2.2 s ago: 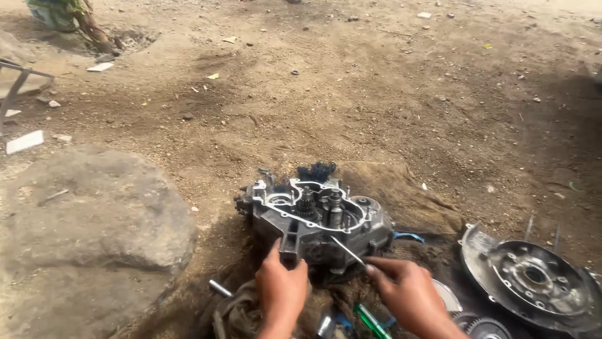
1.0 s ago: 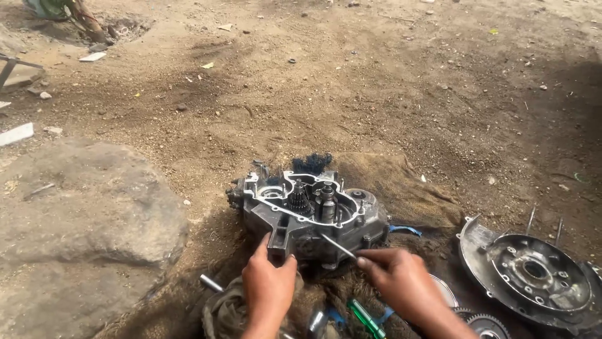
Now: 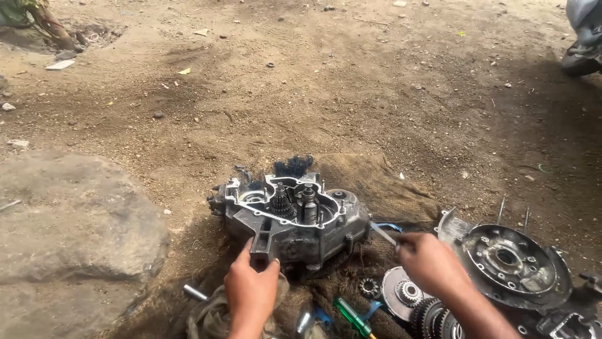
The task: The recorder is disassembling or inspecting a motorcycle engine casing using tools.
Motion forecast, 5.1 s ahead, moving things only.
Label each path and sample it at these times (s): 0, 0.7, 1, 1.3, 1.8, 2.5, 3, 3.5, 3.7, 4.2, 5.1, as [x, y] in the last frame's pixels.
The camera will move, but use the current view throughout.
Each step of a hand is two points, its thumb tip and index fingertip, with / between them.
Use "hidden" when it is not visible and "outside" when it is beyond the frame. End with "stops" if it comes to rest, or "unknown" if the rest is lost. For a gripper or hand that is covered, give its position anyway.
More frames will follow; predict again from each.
blue-handled screwdriver: [393, 243] [358, 271] [351, 289] [374, 257] stops
olive-green cloth rag: [214, 315] [214, 315] [214, 315] [214, 315] [321, 257] [321, 260] [325, 267] [317, 256] [316, 284] [313, 283] [320, 282]
right hand: [391, 262]/[390, 252] [366, 290]/[367, 270] [355, 301]/[356, 271] [327, 326]/[320, 311] [342, 256]/[346, 219] [336, 265]/[344, 230] [349, 263]/[356, 231] [324, 260]/[335, 229] [346, 275]/[339, 246] [351, 268]/[339, 245] [368, 258]/[369, 234]

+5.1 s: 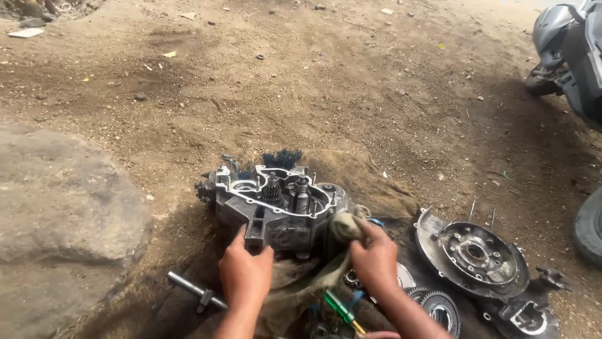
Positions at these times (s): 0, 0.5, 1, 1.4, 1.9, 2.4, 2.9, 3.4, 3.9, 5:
blue-handled screwdriver: [369, 252] [369, 252] [368, 252] [385, 248] [389, 249] [366, 265] [354, 269] [358, 267] [364, 260] [355, 259]
olive-green cloth rag: [309, 278] [305, 289] stops
right hand: [353, 256]/[353, 233] [344, 313]/[315, 283] [363, 270]/[368, 250] [392, 263]/[391, 261] [396, 269]/[379, 260] [374, 280]/[378, 270] [349, 284]/[355, 272] [351, 283]/[354, 269] [355, 276]/[359, 261] [338, 291]/[343, 266]

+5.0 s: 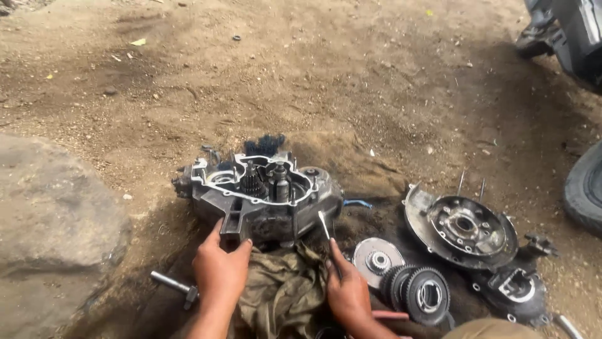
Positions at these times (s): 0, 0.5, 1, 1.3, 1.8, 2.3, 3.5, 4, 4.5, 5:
blue-handled screwdriver: [332, 247] [329, 249] [328, 252] [332, 252] [344, 241] [356, 236] [347, 241] [353, 230] stops
left hand: [246, 252]/[225, 229] [249, 242]/[225, 219] [247, 239]/[227, 217] [249, 243]/[226, 221] [247, 246]/[226, 223] [246, 245]/[224, 220] [245, 246]/[227, 224] [245, 247]/[221, 225] [246, 246]/[225, 222] [245, 249]/[221, 228]
right hand: [326, 276]/[330, 250] [328, 268]/[332, 245] [327, 266]/[330, 243] [329, 253]/[331, 236] [345, 247]/[346, 237] [369, 247]/[361, 237] [362, 233]/[358, 234] [354, 247]/[350, 227] [361, 240]/[356, 224] [352, 245]/[347, 233]

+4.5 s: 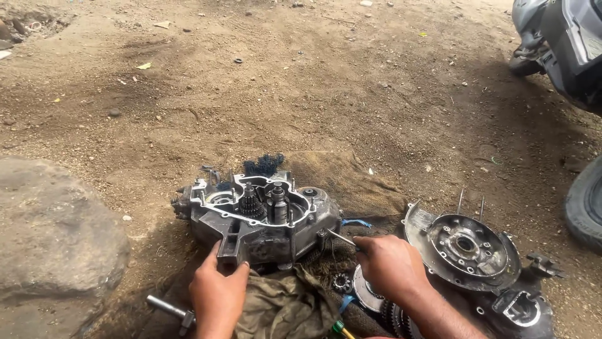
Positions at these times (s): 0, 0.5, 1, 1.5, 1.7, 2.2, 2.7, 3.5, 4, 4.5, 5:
blue-handled screwdriver: [356, 245] [353, 245] [328, 270] [327, 268] [312, 275] [308, 278] [325, 271] [320, 266] [305, 254] [313, 255] [314, 251]
right hand: [362, 256]/[357, 239] [353, 261]/[348, 248] [335, 288]/[329, 269] [331, 281]/[326, 267] [324, 288]/[318, 270] [322, 301]/[305, 275] [337, 286]/[328, 265] [327, 287]/[317, 265] [328, 272]/[323, 249] [332, 279]/[318, 250] [331, 279]/[314, 245]

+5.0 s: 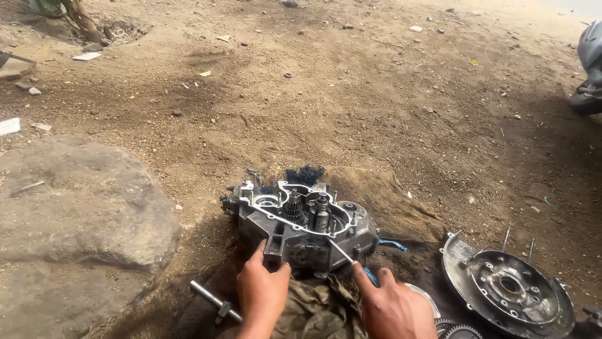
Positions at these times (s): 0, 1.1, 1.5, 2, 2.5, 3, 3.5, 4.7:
blue-handled screwdriver: [354, 264] [361, 266] [354, 251] [360, 264] [355, 264] [334, 259] [360, 254] [338, 253]
right hand: [369, 293]/[354, 257] [365, 279]/[359, 260] [358, 267]/[353, 258] [365, 283]/[364, 260] [355, 281]/[352, 259] [355, 278]/[350, 256] [366, 272]/[361, 256] [365, 268]/[354, 245]

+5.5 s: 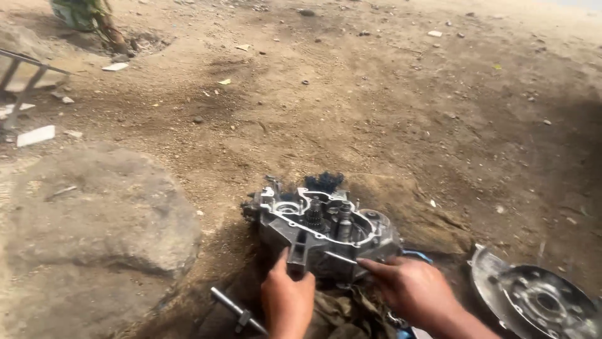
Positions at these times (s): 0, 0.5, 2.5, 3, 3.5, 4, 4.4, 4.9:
blue-handled screwdriver: [357, 263] [369, 265] hidden hidden [373, 283] [390, 274] [401, 266] [401, 283]

